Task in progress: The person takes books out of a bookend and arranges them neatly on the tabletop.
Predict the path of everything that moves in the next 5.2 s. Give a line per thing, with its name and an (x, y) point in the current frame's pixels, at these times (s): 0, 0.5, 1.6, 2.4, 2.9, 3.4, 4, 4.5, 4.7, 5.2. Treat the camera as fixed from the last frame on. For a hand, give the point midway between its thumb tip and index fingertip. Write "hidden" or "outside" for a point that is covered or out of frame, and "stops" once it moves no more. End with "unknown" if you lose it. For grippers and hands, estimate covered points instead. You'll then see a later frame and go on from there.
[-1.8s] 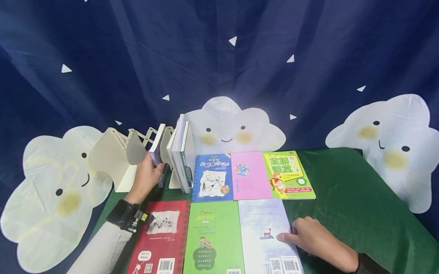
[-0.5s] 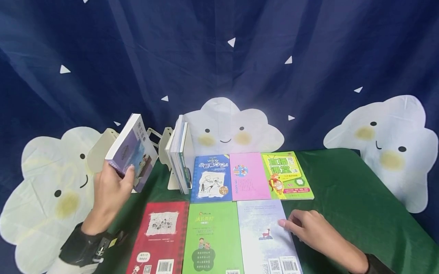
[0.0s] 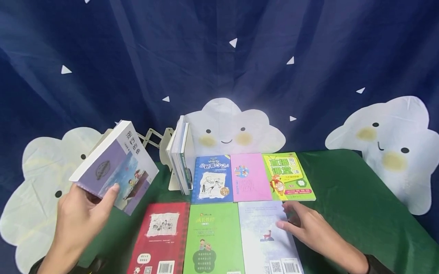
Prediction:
purple and white book with boat picture: (118, 167) (138, 181) (240, 220) (254, 231) (287, 214) (309, 211) (326, 223) (327, 235) (325, 236) (322, 238)
left hand: (109, 177) (130, 193) (224, 225) (238, 231) (206, 204) (184, 184) (158, 163) (161, 160) (162, 159) (170, 158)
right hand: (280, 218) (277, 217) (266, 224) (271, 233) (306, 209) (324, 201) (335, 209) (332, 221) (331, 224) (331, 231)

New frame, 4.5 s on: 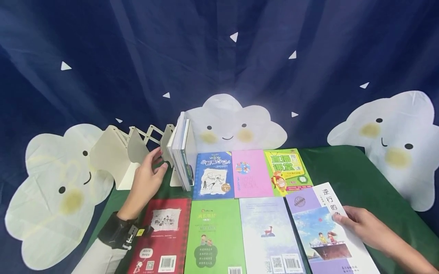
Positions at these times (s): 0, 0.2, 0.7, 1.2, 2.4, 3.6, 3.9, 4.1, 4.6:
left hand: (161, 156) (163, 156) (171, 155) (172, 153) (175, 156) (172, 159) (170, 160) (167, 159) (154, 162)
right hand: (334, 217) (333, 220) (332, 227) (333, 230) (336, 231) (336, 232) (332, 229) (333, 223) (327, 211)

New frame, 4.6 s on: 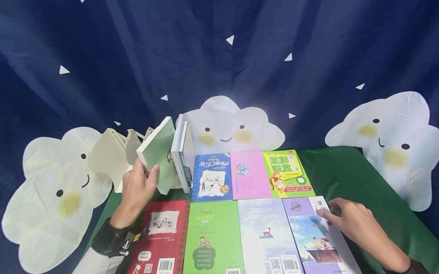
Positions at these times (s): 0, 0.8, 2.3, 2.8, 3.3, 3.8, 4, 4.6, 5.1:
pale green book with round picture: (158, 155) (154, 174) (244, 211) (255, 211) (289, 185) (322, 160) (328, 156) (330, 159) (326, 167)
left hand: (152, 164) (142, 184) (229, 207) (235, 210) (230, 199) (223, 198) (221, 199) stops
right hand: (325, 212) (306, 209) (263, 208) (275, 204) (308, 183) (341, 156) (347, 150) (343, 151) (339, 157)

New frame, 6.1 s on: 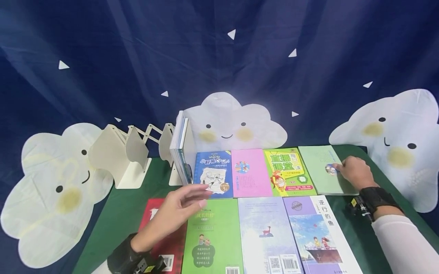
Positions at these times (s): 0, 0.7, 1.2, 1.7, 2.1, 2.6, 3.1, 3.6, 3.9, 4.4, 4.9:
light blue book with white border: (177, 148) (177, 148) (177, 148) (176, 147) (177, 147) (175, 150) (172, 152) (165, 157) (157, 160) (131, 175) (103, 195)
left hand: (206, 196) (180, 175) (174, 159) (184, 162) (184, 163) (176, 163) (167, 162) (154, 166) (141, 166) (100, 166) (71, 176)
right hand: (339, 171) (343, 162) (341, 164) (342, 180) (345, 187) (344, 191) (345, 193) stops

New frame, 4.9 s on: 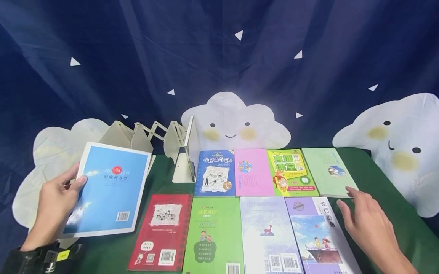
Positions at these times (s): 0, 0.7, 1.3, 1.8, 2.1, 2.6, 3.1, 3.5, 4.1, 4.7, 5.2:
light blue book with white border: (110, 189) (107, 220) (116, 229) (118, 229) (121, 228) (111, 221) stops
brown Sherlock Holmes book: (189, 148) (189, 148) (189, 148) (189, 148) (189, 148) (189, 148) (189, 148) (189, 148) (185, 147) (178, 151) (168, 155)
left hand: (79, 170) (86, 195) (96, 212) (98, 210) (117, 218) (145, 214) (179, 180) (187, 159) (184, 160) (169, 159) (154, 163)
right hand: (346, 198) (344, 200) (340, 200) (338, 201) (340, 202) (342, 204) (341, 205) (339, 205) stops

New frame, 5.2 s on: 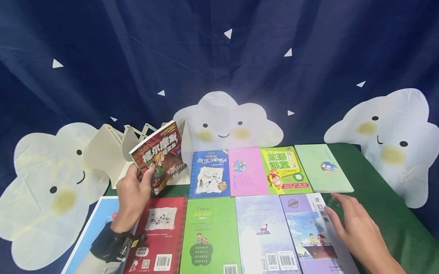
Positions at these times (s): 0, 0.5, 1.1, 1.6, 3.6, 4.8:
brown Sherlock Holmes book: (160, 158) (152, 166) (182, 178) (224, 199) hidden hidden
left hand: (147, 167) (136, 179) (165, 188) (204, 203) (232, 227) unknown
right hand: (331, 204) (325, 203) (312, 204) (298, 211) unknown

